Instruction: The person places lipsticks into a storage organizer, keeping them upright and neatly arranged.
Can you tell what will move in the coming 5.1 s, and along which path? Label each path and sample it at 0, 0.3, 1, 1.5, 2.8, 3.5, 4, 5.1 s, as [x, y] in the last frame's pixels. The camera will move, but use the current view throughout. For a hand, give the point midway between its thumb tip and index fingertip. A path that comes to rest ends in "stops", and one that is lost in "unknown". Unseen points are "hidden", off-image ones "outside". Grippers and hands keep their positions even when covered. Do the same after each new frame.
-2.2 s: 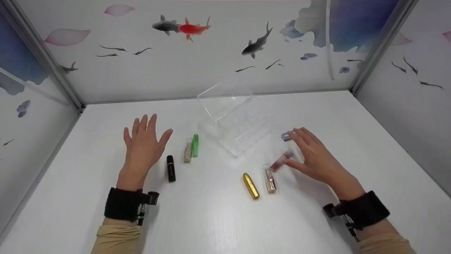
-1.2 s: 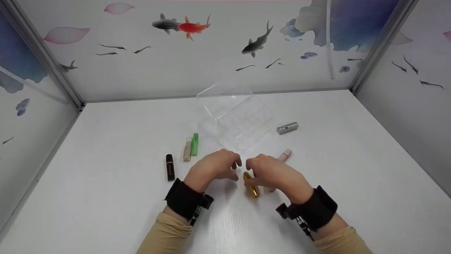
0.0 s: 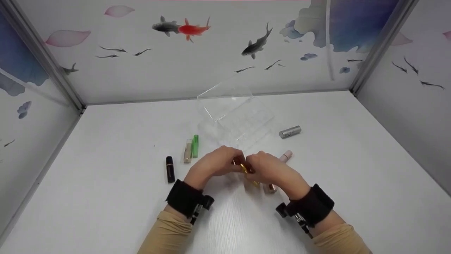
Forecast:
gold bullet-shaped lipstick: [246, 170] [247, 154] [241, 127] [239, 132] [236, 143] [237, 144] [237, 145] hidden
left hand: [247, 169] [250, 150] [246, 124] [244, 124] [241, 134] [241, 136] [241, 137] [254, 142]
right hand: [253, 174] [250, 156] [243, 127] [242, 126] [241, 137] [242, 137] [242, 138] [265, 147]

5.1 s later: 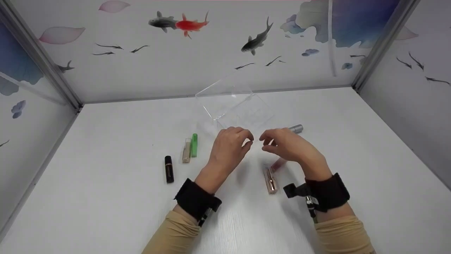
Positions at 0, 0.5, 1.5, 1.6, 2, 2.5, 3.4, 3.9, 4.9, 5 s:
rose-gold lipstick with clear cap: [270, 180] [270, 180] [269, 181] [267, 179] [261, 175] [259, 150] [250, 124] [250, 120] [244, 127] [244, 127]
left hand: [254, 141] [266, 175] [274, 185] [272, 185] [268, 180] [261, 158] [247, 128] [248, 125] stops
right hand: [265, 146] [270, 162] [266, 165] [265, 164] [260, 162] [262, 139] [260, 121] [259, 118] [248, 123] [247, 124]

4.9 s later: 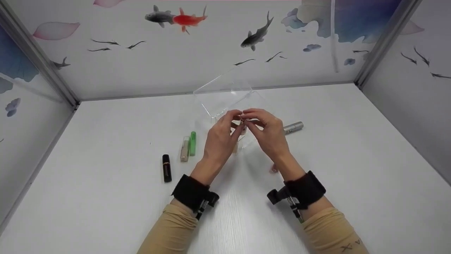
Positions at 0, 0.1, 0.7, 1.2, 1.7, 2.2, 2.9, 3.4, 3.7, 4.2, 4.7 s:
rose-gold lipstick with clear cap: [243, 125] [243, 125] [243, 130] [243, 133] [243, 135] [243, 138] [243, 138] stops
left hand: [246, 121] [246, 121] [246, 125] [246, 127] [245, 129] [244, 131] [245, 131] [246, 131] [248, 130] [263, 145] [275, 169]
right hand: [247, 121] [246, 122] [246, 125] [247, 127] [246, 128] [246, 131] [247, 131] [248, 131] [252, 130] [268, 140] [280, 146]

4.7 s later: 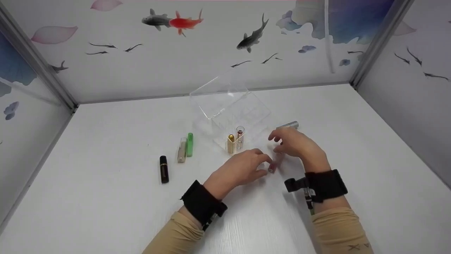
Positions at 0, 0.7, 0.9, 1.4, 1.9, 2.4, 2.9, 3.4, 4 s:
pink lip gloss tube: [276, 161] [282, 160] [284, 167] [276, 164] [267, 137] [259, 126] [251, 124] [249, 120] [248, 112]
left hand: [271, 169] [280, 174] [282, 176] [280, 178] [268, 151] [261, 129] [256, 121] [254, 118] [254, 113]
right hand: [276, 146] [279, 153] [280, 157] [274, 154] [269, 131] [263, 119] [255, 116] [253, 115] [254, 112]

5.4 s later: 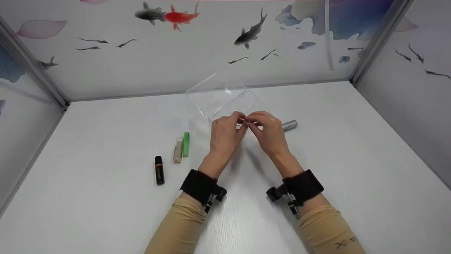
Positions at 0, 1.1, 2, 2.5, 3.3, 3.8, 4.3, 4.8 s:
left hand: [249, 122] [246, 123] [247, 124] [246, 124] [224, 128] [182, 139] [162, 154] [163, 159]
right hand: [249, 122] [248, 124] [249, 125] [248, 127] [240, 124] [216, 141] [182, 170] [168, 179]

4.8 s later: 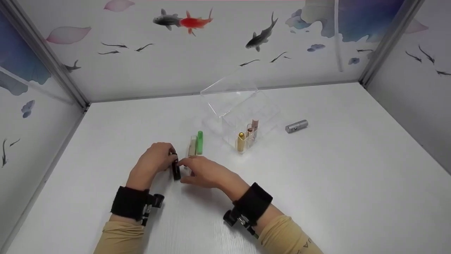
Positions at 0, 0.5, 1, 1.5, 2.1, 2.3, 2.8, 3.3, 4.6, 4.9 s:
black lipstick with gold band: [175, 167] [176, 168] [183, 168] [187, 164] [208, 146] [214, 139] [239, 117] [256, 107] [268, 108] [268, 111]
left hand: [179, 156] [180, 157] [181, 158] [186, 157] [204, 142] [213, 135] [243, 113] [259, 103] [273, 110] [272, 111]
right hand: [184, 174] [182, 182] [190, 179] [201, 168] [213, 149] [218, 142] [236, 120] [255, 106] [272, 103] [271, 105]

